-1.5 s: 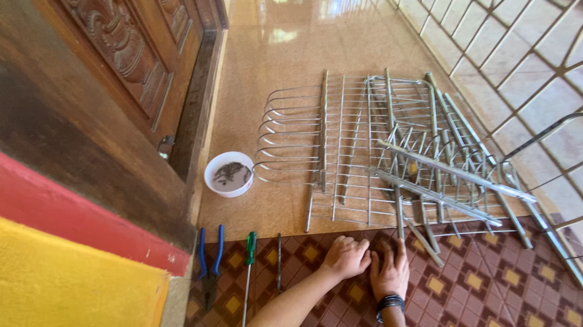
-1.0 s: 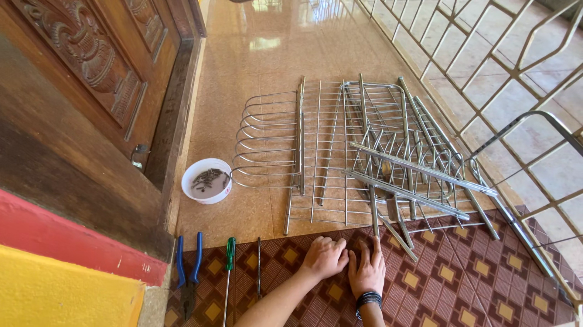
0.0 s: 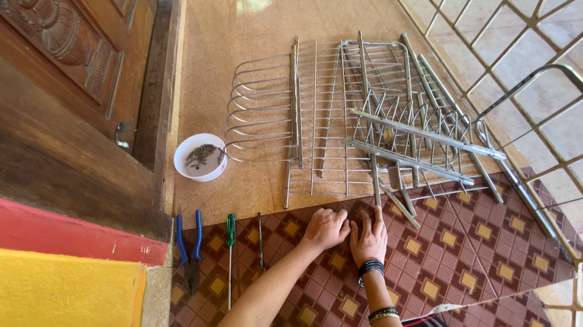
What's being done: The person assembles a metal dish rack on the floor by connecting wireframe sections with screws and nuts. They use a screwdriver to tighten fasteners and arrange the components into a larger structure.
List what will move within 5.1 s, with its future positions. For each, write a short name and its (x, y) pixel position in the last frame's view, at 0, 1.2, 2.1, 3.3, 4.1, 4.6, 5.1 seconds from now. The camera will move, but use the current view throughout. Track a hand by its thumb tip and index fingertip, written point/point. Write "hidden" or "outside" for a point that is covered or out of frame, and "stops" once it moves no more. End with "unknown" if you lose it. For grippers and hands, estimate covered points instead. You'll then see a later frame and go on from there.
dark-handled screwdriver: (261, 245) (261, 245) (308, 244) (388, 217) (433, 208) (427, 200) (427, 203)
left hand: (347, 221)/(341, 220) (265, 214)/(249, 216) (295, 202)/(287, 207) (355, 214)/(359, 211) (379, 151)/(374, 148) (385, 122)/(383, 125) (380, 129)/(381, 130)
right hand: (353, 223)/(365, 211) (270, 239)/(278, 234) (311, 242)/(312, 236) (402, 224)/(395, 220) (428, 236)/(420, 219) (423, 233)/(412, 217) (421, 231)/(408, 218)

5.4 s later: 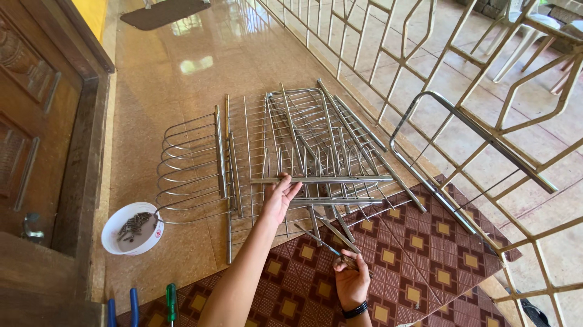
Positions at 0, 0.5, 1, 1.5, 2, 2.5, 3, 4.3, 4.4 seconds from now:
dark-handled screwdriver: (330, 248) (338, 268) (350, 274) (379, 256) (375, 258) (379, 275) (383, 276) (357, 231) (361, 232)
looped wire plate rack section: (322, 182) (311, 208) (297, 215) (294, 210) (300, 217) (299, 234) (299, 237) (245, 169) (247, 171)
flat metal strip with hooks: (332, 205) (332, 205) (332, 205) (332, 205) (332, 205) (332, 205) (332, 205) (317, 179) (317, 179)
left hand: (291, 177)/(289, 179) (278, 210)/(278, 212) (265, 216)/(269, 219) (238, 197)/(229, 200) (256, 203)/(246, 211) (240, 229)/(241, 233) (230, 241)/(241, 245) (194, 200)/(210, 208) (197, 201)/(213, 207)
right hand: (361, 255)/(345, 251) (369, 263)/(351, 265) (390, 253)/(374, 267) (375, 205)/(383, 201) (372, 211)/(371, 215) (378, 236)/(376, 237) (383, 236)/(380, 237) (319, 205)/(329, 198) (321, 197)/(328, 194)

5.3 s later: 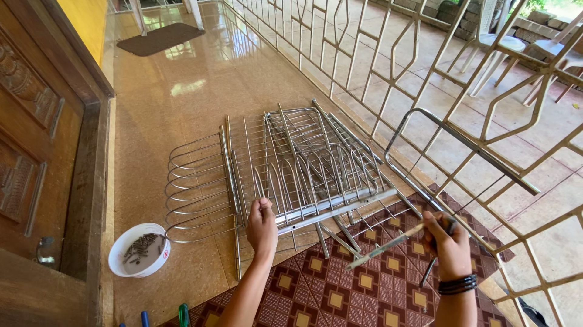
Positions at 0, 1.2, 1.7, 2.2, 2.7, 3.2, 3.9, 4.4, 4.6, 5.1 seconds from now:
dark-handled screwdriver: (436, 254) (402, 258) (394, 270) (399, 270) (394, 270) (383, 261) (364, 266) (391, 269) (395, 272) (386, 231)
looped wire plate rack section: (321, 195) (329, 240) stops
flat metal strip with hooks: (390, 245) (367, 244) (331, 210) (329, 228) (331, 223) (314, 220) (305, 220) (333, 228) (336, 231) (331, 233)
left hand: (263, 200)/(273, 206) (311, 244)/(310, 243) (292, 226)/(295, 221) (288, 218)/(293, 215) (294, 218)/(300, 216) (303, 216)/(302, 199) (298, 211)/(298, 204) (297, 226)/(297, 216) (291, 227)/(279, 207) (296, 240)/(291, 232)
right hand: (428, 215)/(427, 226) (427, 233)/(423, 236) (402, 229)/(402, 214) (387, 234)/(381, 222) (383, 234)/(377, 230) (359, 248)/(355, 240) (343, 261)/(347, 233) (374, 244)/(374, 242) (378, 243)/(375, 241) (366, 226)/(369, 220)

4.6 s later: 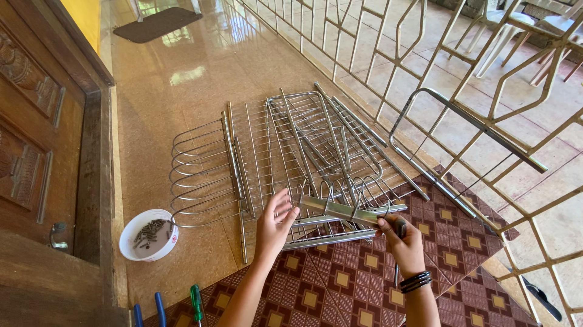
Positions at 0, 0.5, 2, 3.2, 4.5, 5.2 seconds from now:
dark-handled screwdriver: (399, 250) (390, 212) (385, 217) (377, 259) (344, 261) (344, 261)
left hand: (297, 209)/(285, 189) (302, 222)/(297, 214) (299, 226)/(299, 213) (296, 229)/(293, 217) stops
right hand: (383, 222)/(380, 221) (371, 208)/(373, 202) (367, 210)/(372, 201) (407, 229)/(400, 237) (378, 216)/(372, 212) (353, 224)/(353, 225)

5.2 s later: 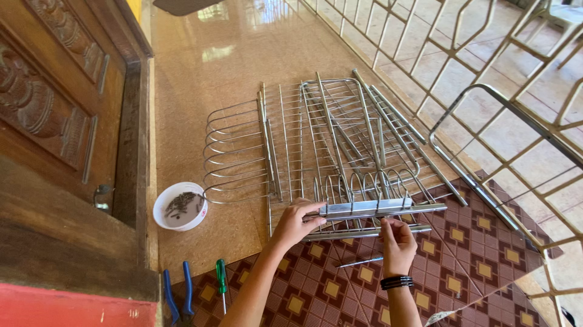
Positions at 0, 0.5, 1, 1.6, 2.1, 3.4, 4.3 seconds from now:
looped wire plate rack section: (372, 211) (373, 207) (365, 205) (360, 207) (371, 212) (357, 209) (334, 200)
flat metal strip with hooks: (364, 208) (365, 206) (353, 211) (388, 221) (400, 230) (366, 212) (351, 215)
white plastic bowl of screws: (180, 206) (180, 206) (180, 206) (180, 206) (180, 206) (180, 206) (175, 192)
left hand: (325, 220)/(325, 204) (325, 221)/(325, 208) (327, 224)/(322, 207) (337, 226)/(337, 212) (329, 221)/(327, 215) (327, 219)/(327, 220) (327, 231)/(328, 227)
right hand: (385, 222)/(384, 222) (344, 216)/(356, 193) (359, 212)/(359, 206) (402, 223)/(401, 218) (421, 232)/(419, 230) (355, 216)/(362, 200) (200, 213)/(184, 204)

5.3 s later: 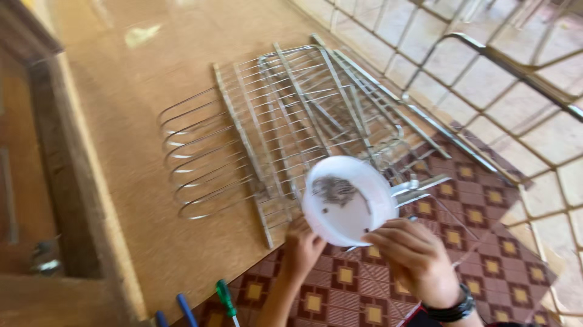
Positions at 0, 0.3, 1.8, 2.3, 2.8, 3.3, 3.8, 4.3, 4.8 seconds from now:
looped wire plate rack section: (369, 198) (381, 211) (400, 204) (401, 206) (396, 206) (402, 208) (414, 205) stops
flat metal strip with hooks: (401, 189) (383, 212) (398, 203) (401, 205) (395, 204) (400, 208) (411, 209) stops
white plastic bowl of screws: (349, 201) (525, 211) (489, 232) stops
small metal screw: hidden hidden hidden hidden hidden (448, 227) (365, 218) (363, 221) (359, 222)
left hand: (330, 229)/(326, 223) (339, 235)/(339, 230) (353, 223)/(356, 220) (355, 224)/(356, 220) (350, 224)/(346, 218) (355, 225)/(347, 217) (357, 225)/(349, 220) stops
right hand: (383, 245)/(370, 233) (522, 249)/(519, 241) (477, 234)/(474, 231) (494, 224)/(492, 220) (478, 230)/(479, 227) (465, 228)/(460, 205) (372, 220)/(368, 211) (369, 222)/(367, 214) (365, 226)/(363, 219)

